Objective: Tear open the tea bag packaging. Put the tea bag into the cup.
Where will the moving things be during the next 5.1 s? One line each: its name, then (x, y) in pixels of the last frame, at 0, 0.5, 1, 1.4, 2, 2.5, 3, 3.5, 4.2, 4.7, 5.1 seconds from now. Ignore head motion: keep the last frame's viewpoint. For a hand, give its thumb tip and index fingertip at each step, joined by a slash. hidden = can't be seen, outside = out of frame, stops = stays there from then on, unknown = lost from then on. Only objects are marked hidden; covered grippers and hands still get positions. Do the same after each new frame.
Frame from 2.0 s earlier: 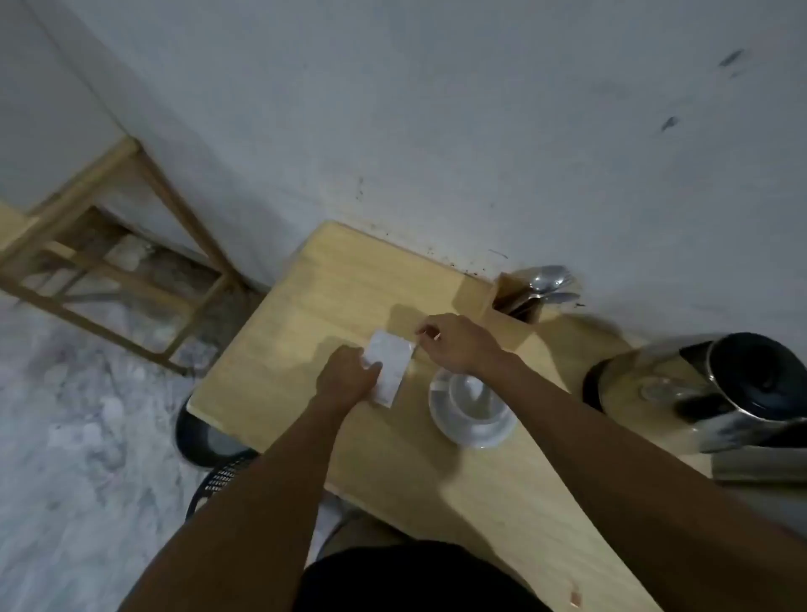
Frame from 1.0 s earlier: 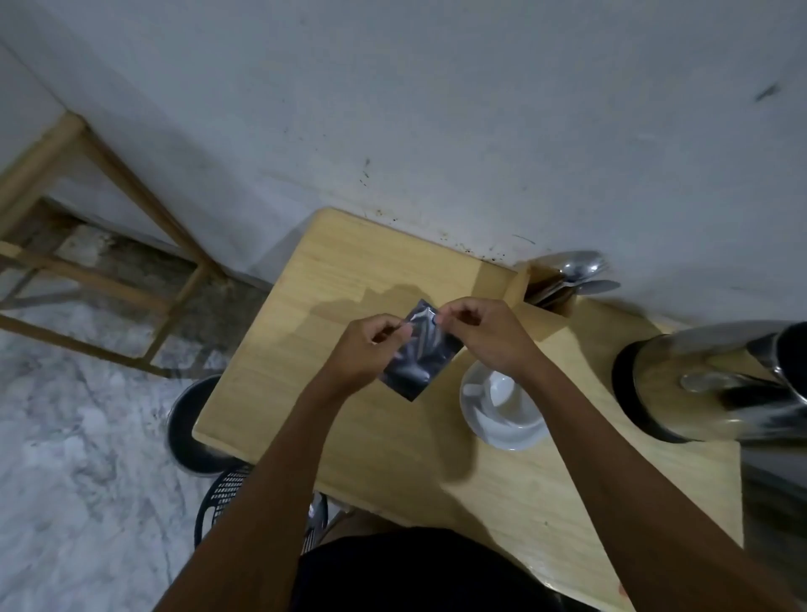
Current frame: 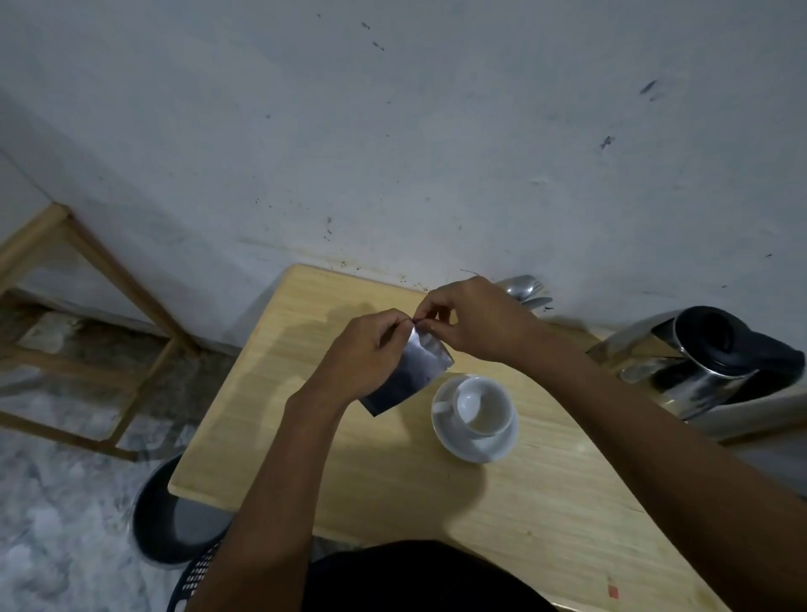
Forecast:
silver foil tea packet: (410, 371) (415, 372) (417, 371) (424, 363) (392, 363) (365, 389) (380, 385) (497, 391) (528, 413) (517, 396) (504, 395)
thin silver foil strip: hidden hidden hidden hidden (452, 335) (410, 386) (405, 397) stops
left hand: (408, 321)/(413, 339) (408, 311)/(424, 327) (417, 309)/(426, 329) (423, 312)/(440, 326) (379, 312)/(391, 325) (352, 351)/(363, 354) (365, 350)/(376, 357) (476, 375)/(486, 388) (449, 416)/(448, 398) (448, 408)/(448, 396) (456, 407)/(454, 381)
right hand: (417, 323)/(412, 323) (425, 313)/(420, 314) (433, 318)/(427, 311) (441, 316)/(439, 314) (487, 339)/(482, 333) (412, 360)/(413, 358) (421, 370)/(412, 368) (523, 404)/(517, 396) (551, 431)/(550, 421) (540, 402)/(540, 371) (532, 393)/(524, 366)

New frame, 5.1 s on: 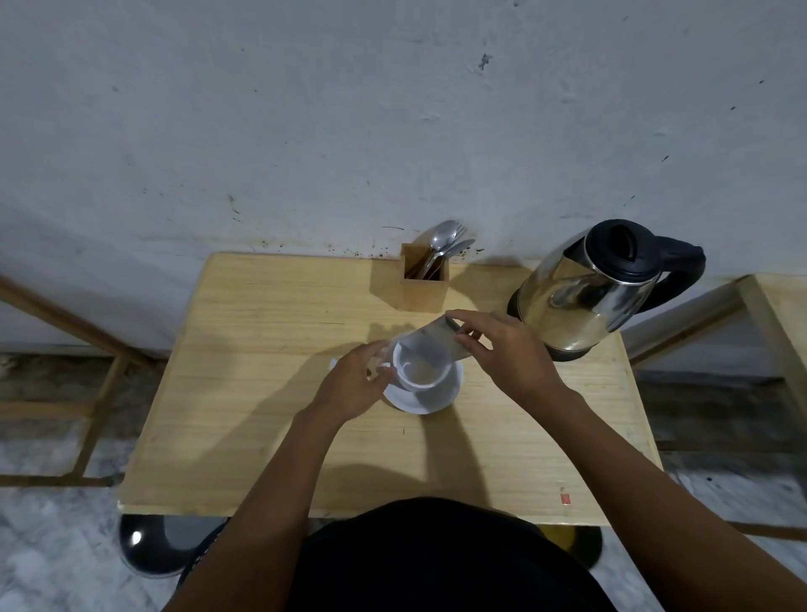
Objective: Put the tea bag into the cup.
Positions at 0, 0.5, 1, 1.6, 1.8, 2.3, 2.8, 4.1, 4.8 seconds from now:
left hand: (394, 366)/(391, 341) (400, 342)/(404, 345) (403, 344)/(407, 344) (402, 346)/(405, 347) (401, 344)/(405, 342) (396, 343)/(402, 341) (397, 344)/(399, 342) (414, 340)/(414, 339) (370, 310)/(383, 320)
right hand: (459, 337)/(447, 312) (459, 335)/(454, 326) (461, 331)/(457, 331) (450, 329)/(448, 333) (449, 330)/(446, 334) (446, 331)/(443, 334) (449, 328)/(446, 327) (439, 330)/(441, 332) (455, 347)/(457, 344)

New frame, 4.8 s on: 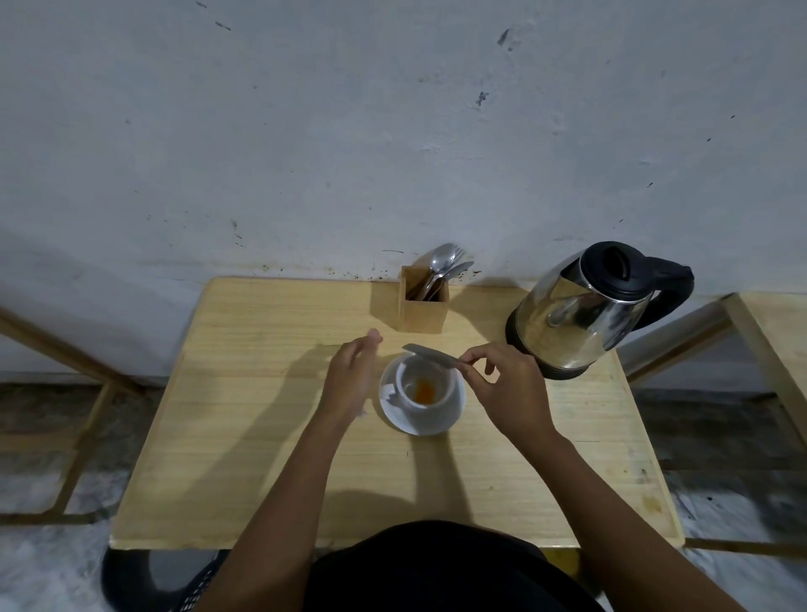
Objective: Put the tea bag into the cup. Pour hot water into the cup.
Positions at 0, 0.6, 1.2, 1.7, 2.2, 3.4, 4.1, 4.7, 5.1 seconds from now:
silver foil tea packet: (432, 355) (358, 380) (355, 397) (352, 393) (339, 396) stops
steel electric kettle with black handle: (589, 309) (589, 309) (589, 309) (589, 309) (589, 309) (594, 309) (600, 302) (564, 340) (542, 349)
left hand: (374, 332)/(386, 342) (346, 379)/(346, 395) (357, 410)/(356, 396) (361, 399)/(358, 393) (398, 382)/(399, 389) (398, 385)/(406, 397) (405, 380)/(405, 389) (402, 384)/(402, 381) (401, 382)/(399, 373)
right hand: (459, 367)/(461, 363) (419, 403)/(432, 361) (404, 405)/(428, 357) (409, 396)/(430, 357) (556, 370)/(558, 356) (645, 258)/(664, 295) (645, 252)/(690, 280) (544, 285)/(612, 279) (506, 311)/(510, 286)

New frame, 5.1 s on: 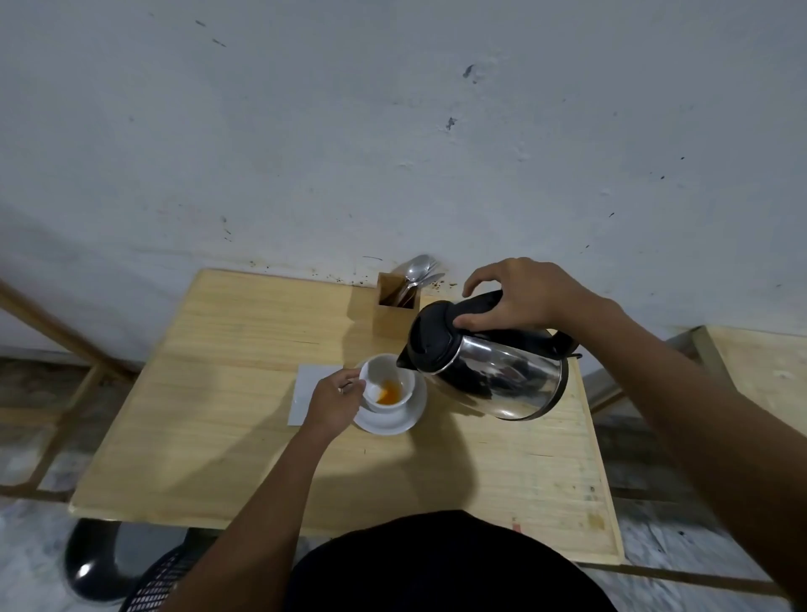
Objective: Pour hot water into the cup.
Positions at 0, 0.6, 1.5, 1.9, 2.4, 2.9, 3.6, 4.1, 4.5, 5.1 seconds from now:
steel electric kettle with black handle: (489, 357) (490, 358) (507, 359) (510, 355) (509, 353) (510, 351) (504, 357) (524, 344) (550, 321) (540, 318)
right hand: (454, 317)/(464, 295) (435, 322)/(448, 309) (451, 325)/(462, 308) (452, 321)/(464, 304) (452, 319)/(466, 305) (454, 315)/(467, 303) (468, 318)/(488, 306) (553, 286)/(564, 300) (602, 275)/(607, 289) (597, 272)/(603, 288)

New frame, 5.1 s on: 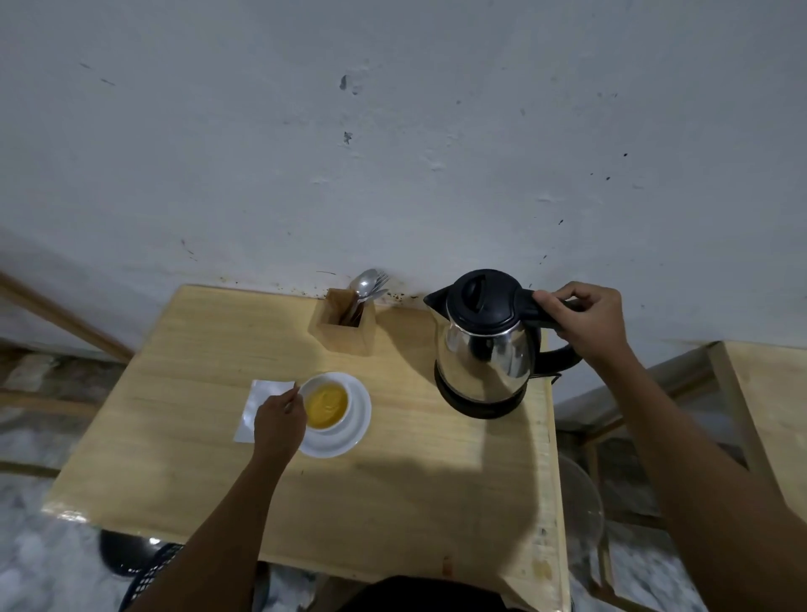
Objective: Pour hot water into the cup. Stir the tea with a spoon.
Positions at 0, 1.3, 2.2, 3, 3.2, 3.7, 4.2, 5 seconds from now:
steel electric kettle with black handle: (485, 339) (491, 349) (503, 349) stops
metal spoon: hidden hidden (372, 302) (339, 300) (345, 350) (353, 400) (340, 419) (317, 416)
right hand: (535, 292)/(542, 310) (551, 305)/(550, 303) (356, 299)/(365, 311) (332, 286)/(330, 300) (339, 340)/(337, 368) (355, 407)/(356, 401) (355, 420)/(361, 417) (333, 397)/(342, 395)

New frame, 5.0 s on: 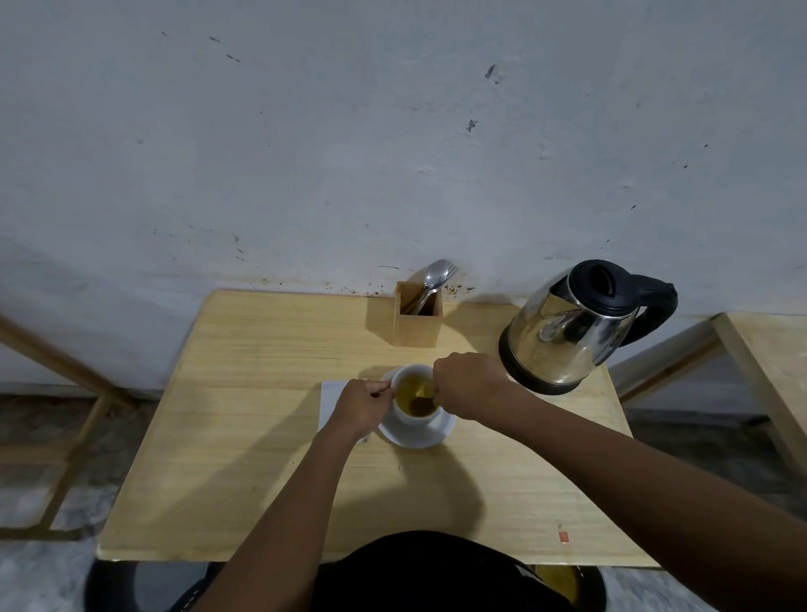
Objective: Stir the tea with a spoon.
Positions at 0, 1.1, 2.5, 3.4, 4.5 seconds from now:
metal spoon: (429, 401) (426, 400) (451, 392) (487, 387) (479, 407)
right hand: (445, 380)/(450, 378) (436, 377)/(439, 368) (474, 414)/(467, 400) (511, 418)/(497, 421) (483, 427)/(487, 430)

